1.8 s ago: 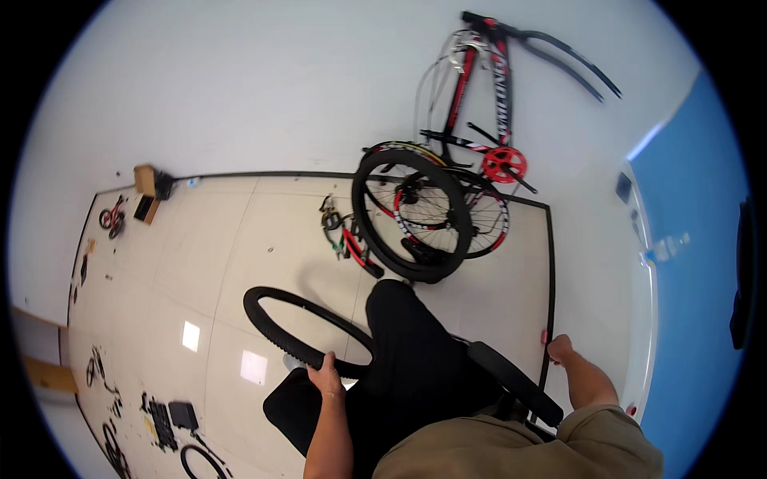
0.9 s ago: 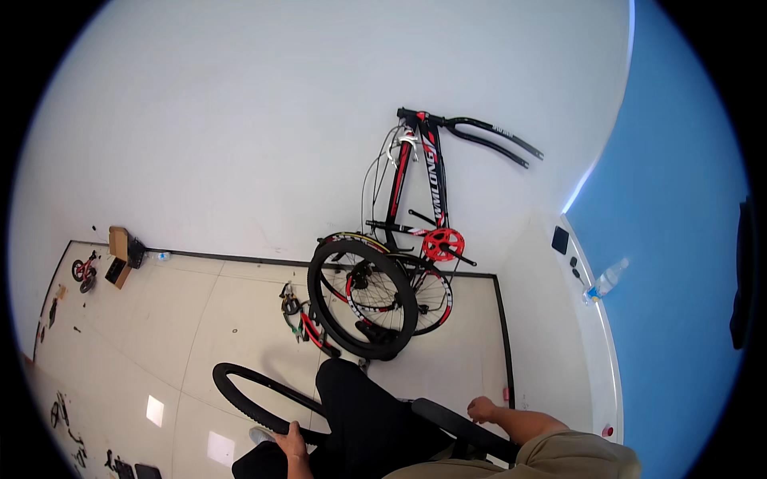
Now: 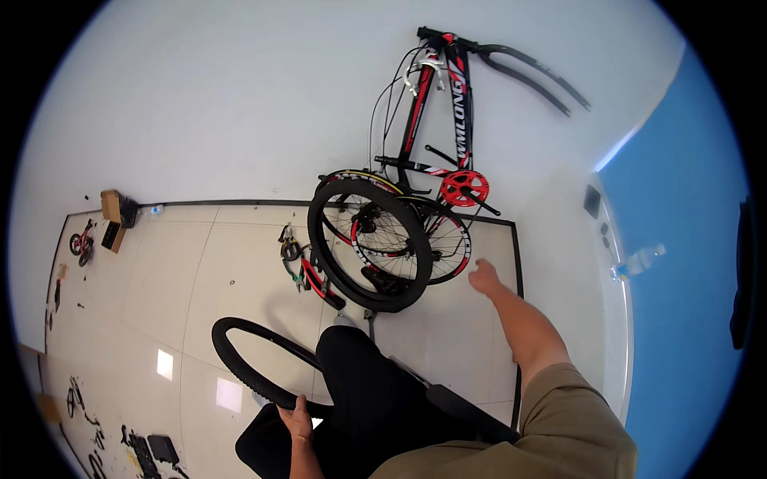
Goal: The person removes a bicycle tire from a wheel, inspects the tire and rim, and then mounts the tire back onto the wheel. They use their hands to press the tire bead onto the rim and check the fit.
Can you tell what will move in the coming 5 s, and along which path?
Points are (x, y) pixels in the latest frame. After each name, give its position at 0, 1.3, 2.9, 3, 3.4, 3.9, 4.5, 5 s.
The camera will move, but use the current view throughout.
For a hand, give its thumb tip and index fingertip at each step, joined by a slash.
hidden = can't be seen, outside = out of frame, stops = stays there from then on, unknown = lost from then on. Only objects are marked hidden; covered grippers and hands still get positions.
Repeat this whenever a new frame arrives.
black knobby bicycle tire: (276, 366) (271, 367) (274, 367) (274, 367) (260, 371) (261, 366) (250, 364) (227, 355)
spoked wheel with yellow rim tape: (366, 223) (382, 214) (474, 310) (475, 313) (487, 302) (407, 220) (270, 285) (253, 310)
left hand: (299, 397)/(285, 388) (306, 403)/(297, 401) (308, 393)/(298, 393) (303, 390)/(293, 390) (272, 387)/(249, 388) (280, 370)/(254, 369) (263, 367)/(243, 366) (214, 359)/(221, 360)
right hand: (469, 274)/(473, 263) (443, 226)/(440, 224) (517, 298)/(516, 302) (517, 303)/(516, 306) (550, 281)/(545, 284) (533, 217)/(530, 213) (292, 267)/(291, 267) (271, 306)/(273, 306)

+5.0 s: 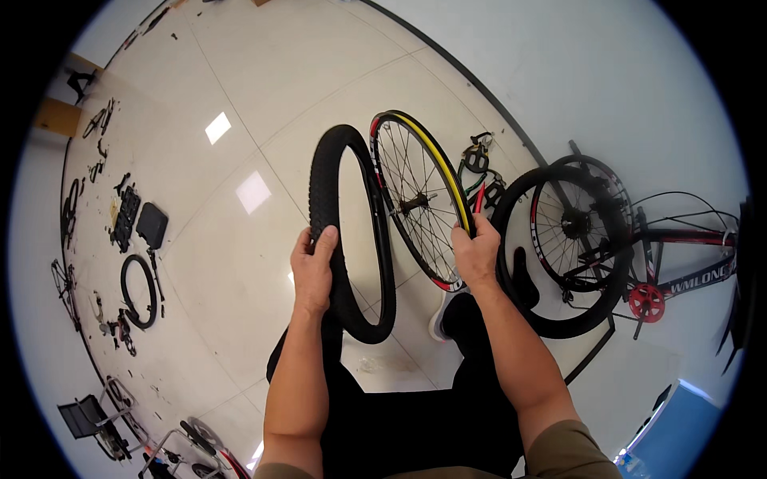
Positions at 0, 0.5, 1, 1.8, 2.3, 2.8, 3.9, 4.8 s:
spoked wheel with yellow rim tape: (419, 201) (415, 211) (417, 217) (392, 229) (412, 217) (428, 216) stops
left hand: (330, 227)/(332, 228) (324, 230)/(332, 221) (295, 226)/(335, 232) (315, 239)/(350, 235) (331, 233)/(345, 224) (334, 232)/(340, 225) (337, 231)/(342, 223) (330, 245)/(343, 227)
right hand: (457, 228)/(457, 228) (437, 230)/(440, 236) (432, 224)/(436, 225) (358, 277)/(367, 262) (410, 226)/(413, 220) (442, 206)/(451, 210) (456, 190)/(447, 198) (426, 193)/(423, 205)

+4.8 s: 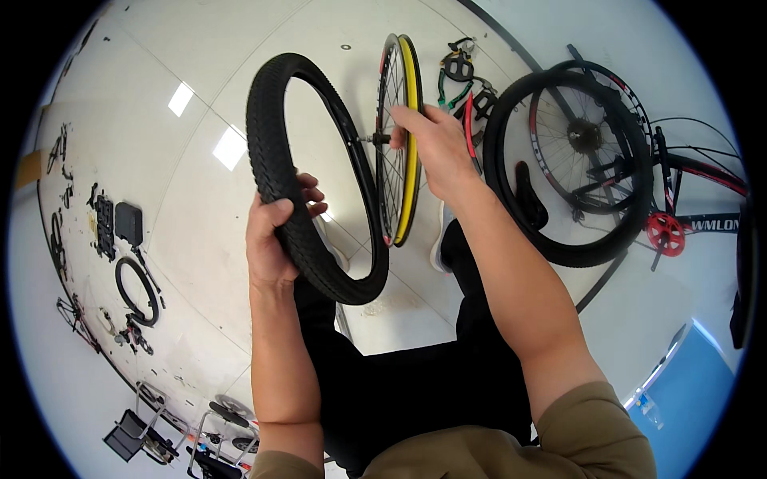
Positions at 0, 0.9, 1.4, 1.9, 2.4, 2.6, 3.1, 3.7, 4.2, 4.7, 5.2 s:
spoked wheel with yellow rim tape: (399, 140) (389, 144) (399, 171) (404, 182) (391, 144) (392, 139) (404, 156) (408, 155) (392, 144) (378, 138) (371, 141)
left hand: (284, 202)/(300, 173) (285, 192)/(304, 169) (298, 191)/(311, 178) (299, 189)/(307, 178) (302, 192)/(310, 175) (304, 194)/(317, 172) (312, 190)/(303, 168) (307, 169)/(303, 168) (285, 149)/(293, 155) (289, 156)/(297, 161) (286, 159)/(297, 167)
right hand: (399, 111)/(398, 126) (388, 161)/(405, 173) (406, 155)/(430, 148) (413, 152)/(413, 149) (403, 166)/(426, 168) (419, 147)/(423, 136) (413, 142)/(422, 138) (417, 149)/(423, 152) (430, 176)/(429, 169) (420, 182)/(419, 175) (416, 194)/(415, 186)

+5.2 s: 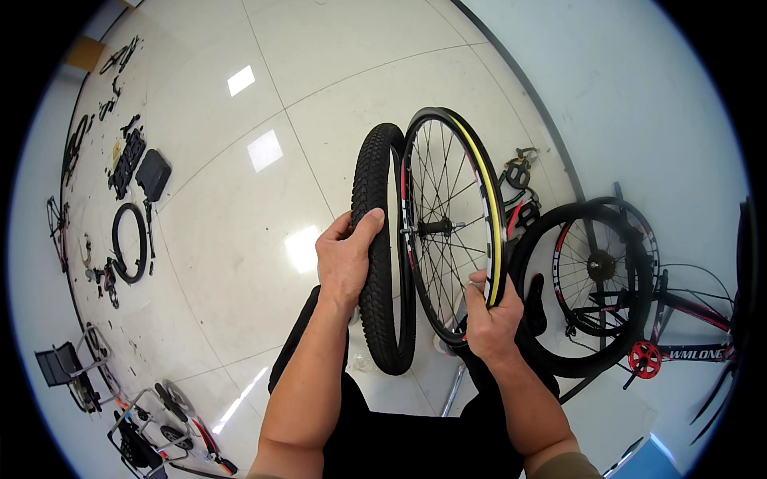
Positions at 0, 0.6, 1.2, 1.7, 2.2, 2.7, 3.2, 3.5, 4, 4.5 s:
spoked wheel with yellow rim tape: (452, 228) (448, 231) (441, 230) (436, 236) (401, 238) (397, 244) (392, 241) (391, 241) (389, 249) (395, 242)
left hand: (377, 212)/(378, 221) (384, 215)/(384, 222) (380, 212)/(382, 218) (382, 210)/(384, 221) (348, 205)/(356, 217) (329, 201)/(347, 210) (350, 209)/(350, 213) (343, 208)/(349, 213) (280, 200)/(302, 218) (292, 209)/(308, 216)
right hand: (472, 286)/(474, 280) (467, 287)/(469, 280) (451, 295)/(456, 288) (446, 303)/(450, 297) (401, 315)/(414, 307) (366, 326)/(368, 307) (382, 312)/(383, 321) (384, 312)/(384, 320) (353, 345)/(364, 349) (356, 331)/(370, 338)

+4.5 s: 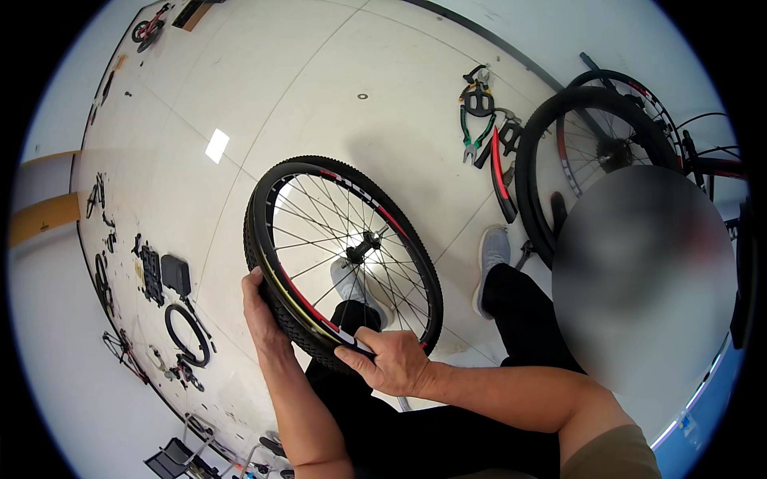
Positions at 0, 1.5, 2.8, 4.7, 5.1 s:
black knobby bicycle tire: (343, 263) (341, 266) (349, 262) (346, 268) (354, 279)
spoked wheel with yellow rim tape: (349, 256) (352, 251) (364, 251) (359, 254) (367, 263)
left hand: (257, 271)/(274, 268) (265, 261)/(286, 253) (279, 254)/(306, 249) (275, 265)/(308, 239) (274, 261)/(307, 235)
right hand: (340, 354)/(366, 352) (339, 328)/(362, 331) (357, 329)/(374, 331) (347, 325)/(370, 330) (341, 321)/(369, 336)

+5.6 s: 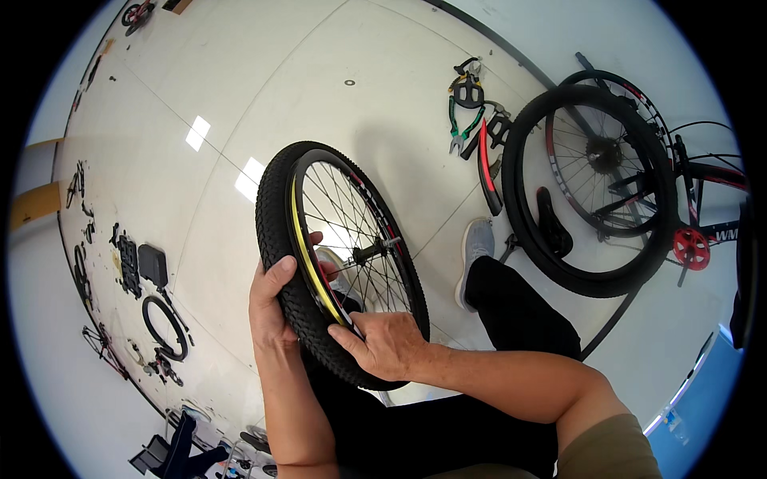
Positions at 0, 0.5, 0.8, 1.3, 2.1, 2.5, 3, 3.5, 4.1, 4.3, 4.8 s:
black knobby bicycle tire: (340, 265) (327, 263) (321, 252) (314, 243) (342, 242) (353, 257) (350, 284) (342, 262) (329, 256) (341, 257) (355, 243)
spoked wheel with yellow rim tape: (358, 256) (346, 258) (358, 261) (376, 257) (423, 230) (369, 244) (363, 277) (361, 257) (346, 245) (356, 245) (374, 233)
left hand: (290, 261)/(301, 230) (317, 280)/(281, 228) (311, 281)/(279, 233) (338, 277)/(293, 227) (373, 266)/(314, 214) (365, 251)/(319, 209) (319, 284)/(297, 237) (334, 291)/(301, 233) (328, 295)/(301, 275) (336, 303)/(308, 278) (379, 319)/(354, 293)
right hand: (332, 332)/(362, 340) (405, 203)/(411, 207) (394, 221)/(398, 222) (387, 225)/(394, 225) (434, 219)/(437, 218) (456, 193)/(456, 193) (405, 338)/(401, 321) (383, 355)/(385, 337) (392, 319)/(391, 309) (323, 267)/(323, 266) (329, 254)/(332, 259)

